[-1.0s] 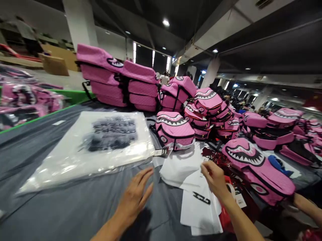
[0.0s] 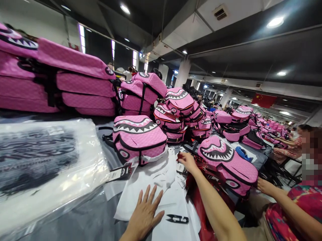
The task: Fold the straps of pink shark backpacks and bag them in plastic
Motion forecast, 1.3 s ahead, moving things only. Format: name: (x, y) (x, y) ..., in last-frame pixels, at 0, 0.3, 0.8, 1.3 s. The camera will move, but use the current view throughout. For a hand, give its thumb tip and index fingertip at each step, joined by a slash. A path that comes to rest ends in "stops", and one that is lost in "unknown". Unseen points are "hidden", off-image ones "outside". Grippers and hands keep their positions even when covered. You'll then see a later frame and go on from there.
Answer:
bunch of red hang tags: (195, 163) (192, 165) (192, 149) (178, 153)
right hand: (180, 161)/(180, 156) (201, 170)/(205, 164) (204, 139)/(203, 142) (183, 150)/(185, 150)

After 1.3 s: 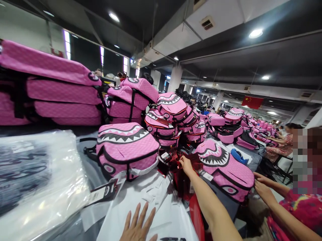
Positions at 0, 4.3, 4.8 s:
pink shark backpack: (127, 150) hidden outside
bunch of red hang tags: (173, 161) (180, 170) (180, 170)

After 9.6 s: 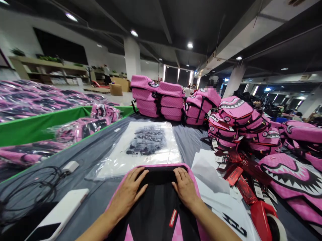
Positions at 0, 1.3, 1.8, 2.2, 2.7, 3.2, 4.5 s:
pink shark backpack: (158, 214) (155, 201) (146, 229) (145, 221) (148, 226) (149, 227) (149, 200)
left hand: (146, 182)/(149, 171) (162, 198)/(166, 184) (160, 186)/(162, 180) outside (158, 225)/(160, 204) (154, 233)/(156, 209) (166, 202)/(164, 180)
right hand: (173, 181)/(171, 169) (181, 169)/(179, 161) outside (152, 232)/(151, 209) outside outside (149, 143)/(150, 146)

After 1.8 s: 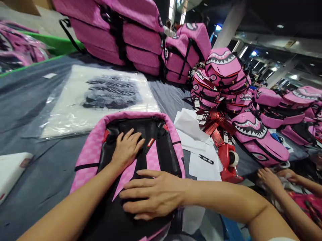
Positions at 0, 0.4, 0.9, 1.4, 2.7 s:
pink shark backpack: (132, 174) (129, 169) (133, 172) (135, 172) (131, 153)
left hand: (141, 141)/(143, 137) (151, 208)/(147, 210) (144, 170)/(144, 155) (141, 175)/(140, 159) (150, 153)/(145, 136)
right hand: (137, 192)/(131, 183) (138, 175)/(135, 160) outside (123, 234)/(132, 216) (119, 98)/(121, 102)

